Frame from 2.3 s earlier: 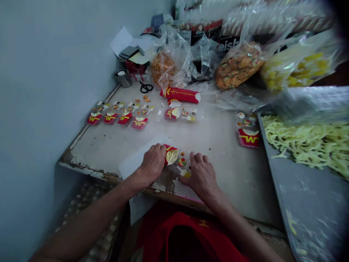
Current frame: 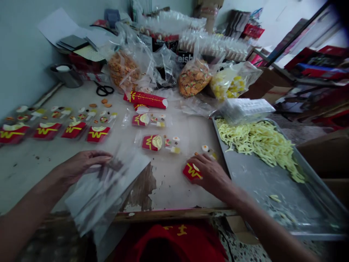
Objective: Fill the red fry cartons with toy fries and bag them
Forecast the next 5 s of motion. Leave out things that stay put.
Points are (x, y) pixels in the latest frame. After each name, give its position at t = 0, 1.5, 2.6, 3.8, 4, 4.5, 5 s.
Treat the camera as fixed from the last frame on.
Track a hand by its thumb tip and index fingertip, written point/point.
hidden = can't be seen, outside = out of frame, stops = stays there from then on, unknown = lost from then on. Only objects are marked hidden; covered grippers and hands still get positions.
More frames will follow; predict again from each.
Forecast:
red fry carton toy food tray: (199, 166) (171, 131) (169, 141) (129, 182) (133, 180) (134, 177) (133, 174)
clear plastic sleeve bag: (101, 182) (115, 185) (121, 180) (107, 188) (121, 182) (127, 176) (132, 174)
left hand: (111, 153)/(111, 159) (142, 159)/(134, 159) (149, 164)/(142, 154) (108, 172)/(115, 159) (116, 187)/(117, 171) (116, 172)/(115, 172) (131, 175)/(130, 177)
right hand: (196, 178)/(189, 165) (165, 145)/(162, 113) (169, 151)/(162, 128) (130, 200)/(133, 164) (149, 194)/(147, 167) (145, 194)/(147, 168) (149, 178)/(147, 180)

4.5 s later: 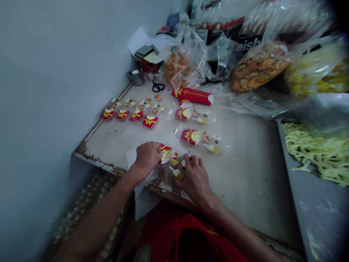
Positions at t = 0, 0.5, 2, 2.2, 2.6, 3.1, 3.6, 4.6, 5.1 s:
red fry carton toy food tray: (172, 160) (172, 156) (193, 114) stops
red fry carton toy food tray: (153, 117) (153, 117) (151, 118) (154, 119) (152, 119) (154, 124) (165, 122) (165, 124) (162, 131)
clear plastic sleeve bag: (166, 158) (171, 156) (195, 115) stops
clear plastic sleeve bag: hidden hidden (128, 149) (125, 151) (119, 156) (118, 163) (126, 164) (138, 159) (138, 161)
left hand: (159, 151)/(158, 152) (170, 157)/(170, 158) (128, 134)/(127, 136) (133, 139)/(134, 140) (125, 140)/(123, 145) (122, 148)/(122, 151) (134, 145)/(134, 151) (149, 147)/(144, 145) (149, 151)/(144, 144)
right hand: (178, 178)/(184, 156) (186, 164)/(183, 166) (161, 122)/(144, 118) (161, 122)/(146, 118) (157, 125)/(142, 115) (157, 135)/(139, 116) (163, 135)/(153, 111) (164, 134)/(153, 110) (163, 139)/(152, 116)

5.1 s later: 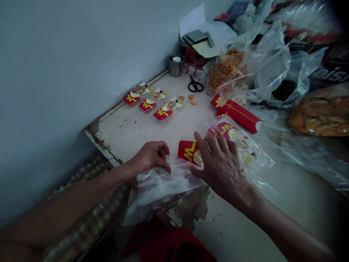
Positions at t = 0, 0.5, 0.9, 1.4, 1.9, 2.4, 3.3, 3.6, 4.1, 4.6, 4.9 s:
red fry carton toy food tray: (199, 154) (196, 164) (192, 174) (183, 179) (179, 172) (176, 168) (170, 161) (168, 159) (163, 160) (154, 154) (171, 155)
clear plastic sleeve bag: (155, 178) (151, 174) (142, 182) (143, 185) (152, 169) (154, 161) (161, 157) (161, 156) (157, 159) (151, 153) (171, 155)
left hand: (173, 171)/(167, 156) (175, 163)/(169, 150) (170, 167)/(170, 159) (160, 178)/(177, 168) (168, 166)/(186, 148) (157, 149)/(155, 150) (155, 155)/(159, 150) (156, 147)/(156, 150) (160, 163)/(161, 167) (162, 165)/(164, 167) (186, 197)/(194, 194)
right hand: (194, 162)/(195, 133) (191, 174)/(188, 143) (190, 191)/(179, 157) (175, 194)/(172, 161) (169, 184)/(169, 157) (168, 179)/(168, 152) (172, 183)/(182, 162) (171, 183)/(182, 163) (165, 183)/(176, 158) (175, 171)/(173, 178) (208, 181)/(206, 185)

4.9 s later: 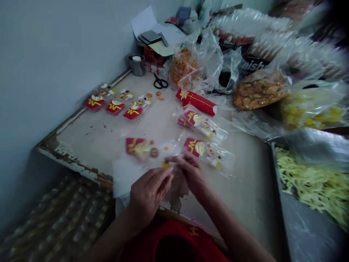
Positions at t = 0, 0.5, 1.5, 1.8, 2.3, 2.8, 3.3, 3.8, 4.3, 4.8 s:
red fry carton toy food tray: (148, 150) (206, 142) stops
red fry carton toy food tray: (137, 108) (137, 108) (134, 109) (136, 110) (136, 111) (141, 113) (152, 121) (170, 120) (169, 127) (163, 131)
clear plastic sleeve bag: (148, 150) (209, 143) stops
clear plastic sleeve bag: hidden (147, 162) (118, 150) (115, 148) (112, 150) (112, 151) (107, 160) (129, 163) (136, 166) (125, 158)
left hand: (166, 178)/(171, 173) (159, 148)/(153, 148) (118, 139)/(121, 141) (115, 135)/(116, 139) (113, 133)/(112, 138) (111, 131)/(111, 140) (114, 138)/(117, 142) (140, 141)/(131, 139) (150, 152)/(141, 141) (140, 137)/(131, 129)
right hand: (180, 159)/(181, 164) (240, 161)/(243, 158) (138, 114)/(133, 110) (138, 112)/(132, 107) (136, 117)/(130, 114) (146, 123)/(130, 108) (157, 138)/(135, 110) (168, 134)/(162, 102) (165, 140)/(162, 113) (159, 147)/(154, 119)

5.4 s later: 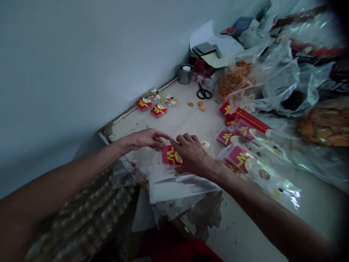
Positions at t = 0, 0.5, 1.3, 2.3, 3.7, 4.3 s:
red fry carton toy food tray: (184, 155) (175, 152) (173, 155) (188, 123) stops
red fry carton toy food tray: (163, 107) (163, 107) (163, 107) (163, 107) (154, 103) (193, 129)
clear plastic sleeve bag: (150, 164) (164, 151) (170, 154) (191, 124) stops
clear plastic sleeve bag: hidden hidden hidden (175, 173) (135, 149) (148, 158)
left hand: (166, 149)/(173, 140) (162, 154)/(163, 143) (166, 151)/(167, 151) (197, 166)/(192, 161) (134, 134)/(131, 140) (158, 143)/(150, 145)
right hand: (176, 167)/(170, 143) (178, 172)/(185, 150) (192, 162)/(186, 165) (218, 120)/(219, 120) (158, 113)/(142, 96) (189, 143)/(183, 110)

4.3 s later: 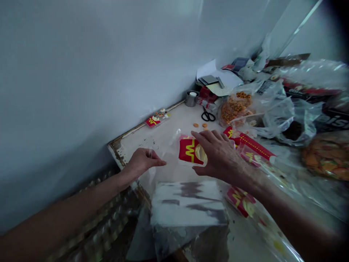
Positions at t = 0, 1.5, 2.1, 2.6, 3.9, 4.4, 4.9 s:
red fry carton toy food tray: (201, 151) (224, 167) (215, 171) (203, 182) (185, 187) (189, 187) (174, 178)
clear plastic sleeve bag: (155, 177) (174, 197) (173, 189) (155, 196) (175, 182) (180, 182) (170, 177)
left hand: (167, 162)/(158, 163) (193, 180)/(182, 175) (190, 175)/(181, 160) (180, 174)/(178, 163) (171, 170)/(170, 172) (184, 186)/(183, 187) (178, 182)/(180, 181)
right hand: (197, 166)/(193, 134) (213, 176)/(213, 146) (204, 181)/(208, 154) (199, 198)/(190, 167) (187, 208)/(197, 185) (187, 205)/(196, 180) (177, 206)/(194, 171)

